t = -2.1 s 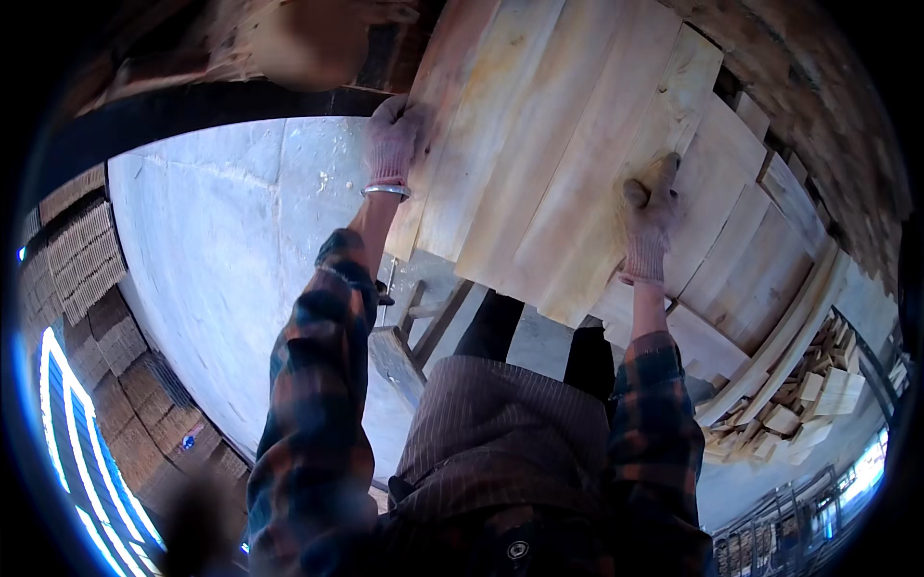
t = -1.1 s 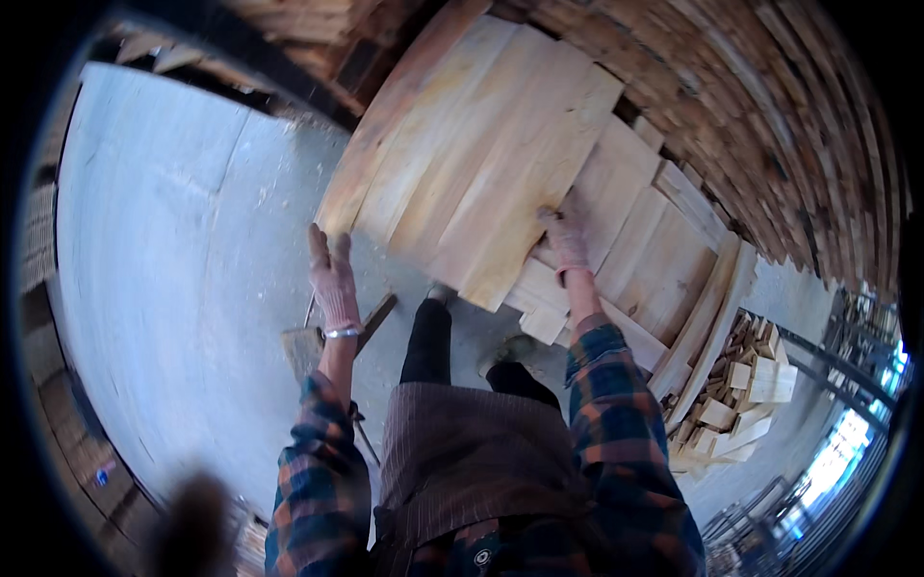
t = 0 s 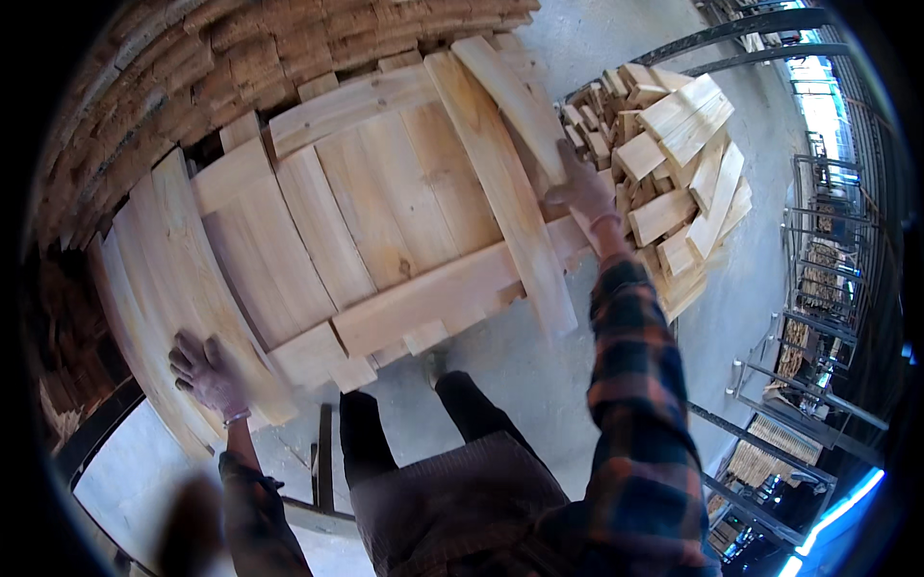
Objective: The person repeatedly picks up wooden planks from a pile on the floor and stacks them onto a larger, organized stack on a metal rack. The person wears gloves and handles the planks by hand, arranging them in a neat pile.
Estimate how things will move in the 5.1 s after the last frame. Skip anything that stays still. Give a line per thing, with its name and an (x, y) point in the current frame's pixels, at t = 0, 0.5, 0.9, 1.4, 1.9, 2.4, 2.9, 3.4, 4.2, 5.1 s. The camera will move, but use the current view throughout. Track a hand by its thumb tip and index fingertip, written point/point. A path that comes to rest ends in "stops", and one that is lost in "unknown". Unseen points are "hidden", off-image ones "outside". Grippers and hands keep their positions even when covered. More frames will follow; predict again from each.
pale narrow wooden plank: (534, 127) (272, 250) (257, 280) (187, 361) (180, 349) hidden hidden hidden hidden hidden
yellowish wooden plank: (505, 188) (505, 188) (505, 188) (505, 188) (484, 155) stops
bundle of pale wooden planks: (689, 115) (689, 115) (689, 115) (689, 115) (689, 115) (689, 115) (671, 114) (677, 119) (680, 138) (668, 227)
left hand: (209, 340)/(176, 336) (226, 338)/(185, 337) (222, 337)/(182, 337) (203, 366)/(175, 361) (206, 343)/(167, 344) (245, 284)/(213, 255) (620, 101)/(593, 82) (622, 117)/(604, 111) (656, 165)/(642, 174) (666, 257)/(647, 253)
right hand: (550, 195)/(564, 147) (290, 314)/(291, 253) (275, 301)/(265, 264) (235, 384)/(218, 352) (487, 222)/(497, 169) (602, 318)/(626, 296) (678, 178)/(693, 181) (680, 168)/(675, 168) (699, 189)/(705, 180) (690, 286)/(665, 277)

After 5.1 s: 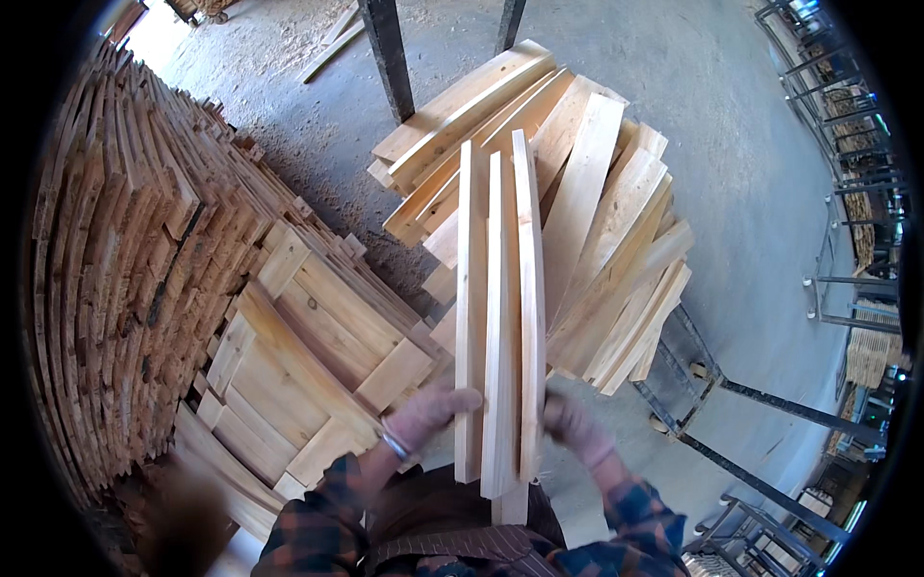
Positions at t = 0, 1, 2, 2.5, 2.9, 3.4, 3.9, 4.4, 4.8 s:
pale narrow wooden plank: hidden (247, 486) (247, 486) (247, 486) (247, 486) (247, 486) (249, 493) (260, 505) (314, 522)
yellowish wooden plank: (306, 368) (306, 368) (306, 368) (306, 368) (306, 368) (306, 368) (306, 368) (320, 377) (225, 456)
bundle of pale wooden planks: (500, 317) (200, 411) (272, 430) (266, 432) (263, 435) stops
left hand: (478, 376)/(478, 363) (237, 445)/(221, 426) (257, 452)/(258, 447) (254, 452)/(239, 446) (267, 468)/(244, 463) (273, 467)/(253, 461) (265, 482)/(242, 480) (255, 509)/(251, 518) (303, 524)/(309, 527)
right hand: (549, 382)/(538, 363) (237, 455)/(222, 427) (296, 392)/(302, 381) (302, 392)/(305, 380) (283, 413)/(285, 403) (291, 397)/(293, 388) (287, 397)/(287, 374) (331, 393)/(304, 350) (252, 453)/(222, 451)

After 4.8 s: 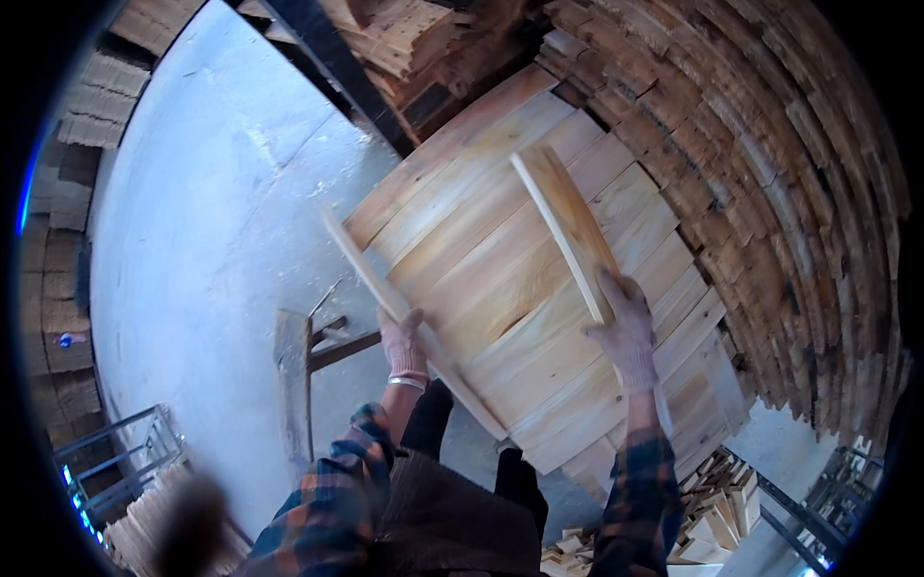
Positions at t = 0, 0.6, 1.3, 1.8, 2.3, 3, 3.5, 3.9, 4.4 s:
pale narrow wooden plank: (404, 320) (381, 325) (431, 306) (457, 313) hidden hidden (470, 343) stops
yellowish wooden plank: (592, 267) (593, 153) (620, 189) stops
bundle of pale wooden planks: (674, 567) (674, 567) (674, 567) (674, 567) (674, 567) (674, 571) outside (658, 571) (635, 568)
pale flat wooden plank: hidden hidden hidden hidden (684, 573) (683, 569) (675, 573) (677, 566) (656, 562)
left hand: (411, 316)/(391, 303) (403, 337)/(398, 324) (474, 317)/(479, 280) (450, 293)/(464, 275) (676, 465)/(696, 437) (644, 541)/(654, 541) (633, 576)/(629, 557) (635, 561)/(632, 540) outside/(611, 563)
right hand: (594, 329)/(606, 272) (568, 213)/(581, 164) (475, 358)/(469, 335) (471, 351)/(479, 337) (598, 564)/(605, 571) (614, 567)/(610, 565) outside (595, 572)/(595, 567) (558, 576)/(561, 569)

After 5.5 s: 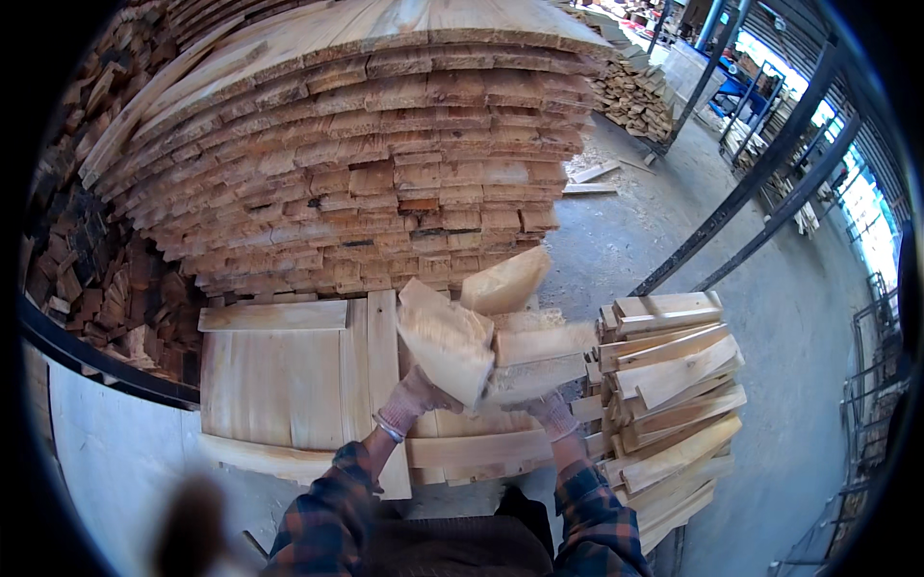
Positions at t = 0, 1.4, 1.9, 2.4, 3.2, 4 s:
bundle of pale wooden planks: (491, 339) (468, 407) stops
pale flat wooden plank: (445, 342) (417, 395) (363, 396) (358, 398) (476, 448) (511, 492)
left hand: (461, 406)/(461, 367) (441, 411)/(392, 388) (382, 420)/(335, 389) (369, 419)/(325, 389) (448, 496)/(448, 453) (327, 431)/(309, 408)
right hand: (503, 407)/(511, 370) (535, 388)/(542, 381) (512, 383)/(522, 376) (515, 389)/(535, 360) (468, 457)/(468, 448) (497, 492)/(510, 488)

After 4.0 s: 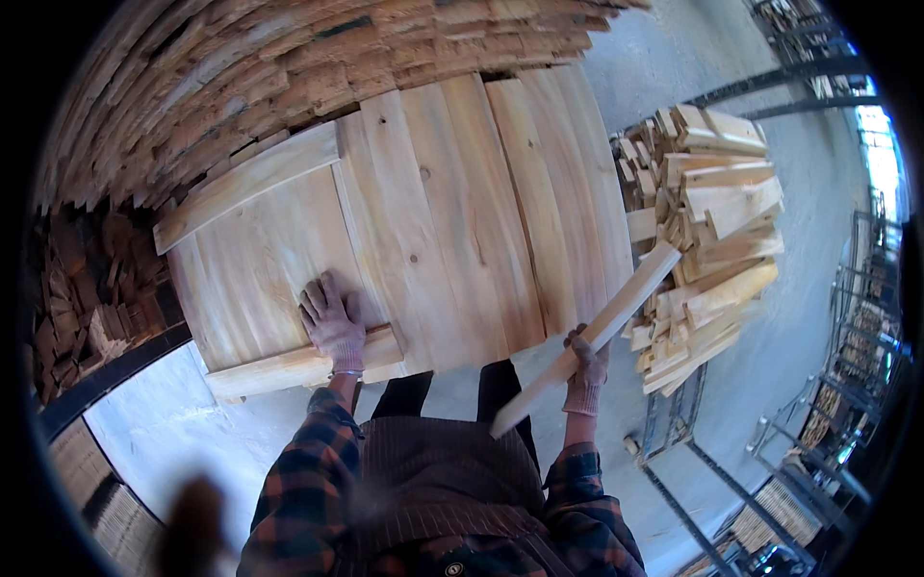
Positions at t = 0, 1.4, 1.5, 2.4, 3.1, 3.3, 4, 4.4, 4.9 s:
pale flat wooden plank: (592, 335) (503, 164) (497, 135) (464, 111) (485, 100) stops
tan wooden plank: hidden hidden hidden hidden (717, 172) (717, 172) (717, 172) (712, 167) (700, 209)
pinkish wooden plank: hidden hidden hidden hidden (760, 213) (760, 213) (747, 214) (731, 240) (731, 240)
left hand: (352, 296)/(322, 274) (408, 389)/(392, 372) (383, 376)/(335, 351) (306, 178)/(280, 128) (339, 167)/(326, 122) (524, 216)/(528, 152) (680, 240)/(699, 206) (671, 174)/(665, 145) (652, 286)/(649, 266)
right hand: (580, 337)/(588, 328) (521, 183)/(483, 144) (511, 152)/(470, 119) (434, 110)/(426, 100) (555, 310)/(572, 271) (600, 354)/(614, 336) (670, 359)/(675, 340) (689, 332)/(698, 313) (686, 266)/(685, 249)

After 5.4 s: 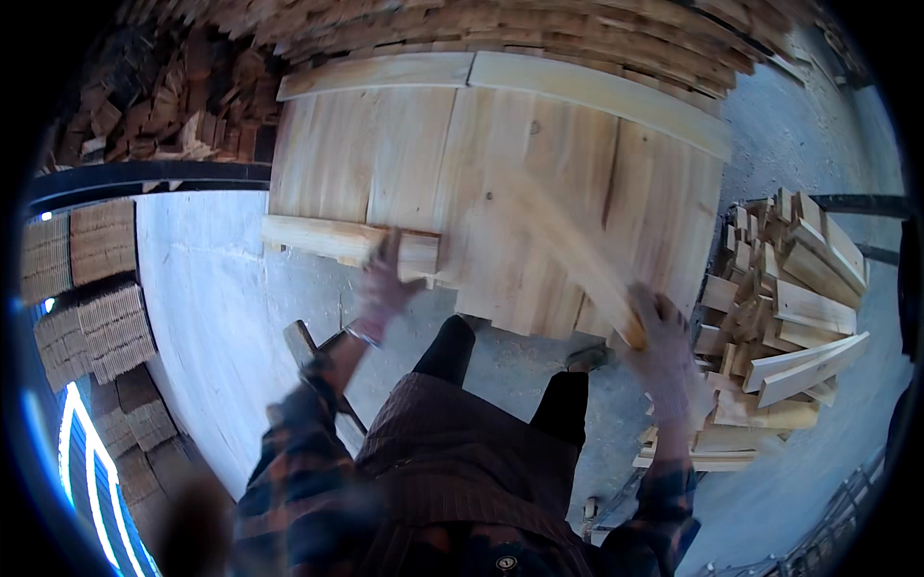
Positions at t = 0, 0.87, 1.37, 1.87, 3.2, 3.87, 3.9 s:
tan wooden plank: (592, 274) (573, 296) (598, 283) stops
bundle of yellow and pale planks: (764, 410) (764, 410) (764, 410) (764, 410) (739, 403) stops
left hand: (429, 293)/(401, 240) (361, 265)/(366, 215) (498, 216)/(508, 178) (745, 342)/(735, 333) (703, 402)/(704, 369) (680, 392)/(680, 373) (682, 391)/(678, 375)
right hand: (633, 337)/(636, 287) (572, 291)/(557, 271) (677, 317)/(719, 294) (778, 381)/(784, 392) (706, 435)/(697, 436) (721, 442)/(709, 431) (720, 442)/(706, 431)

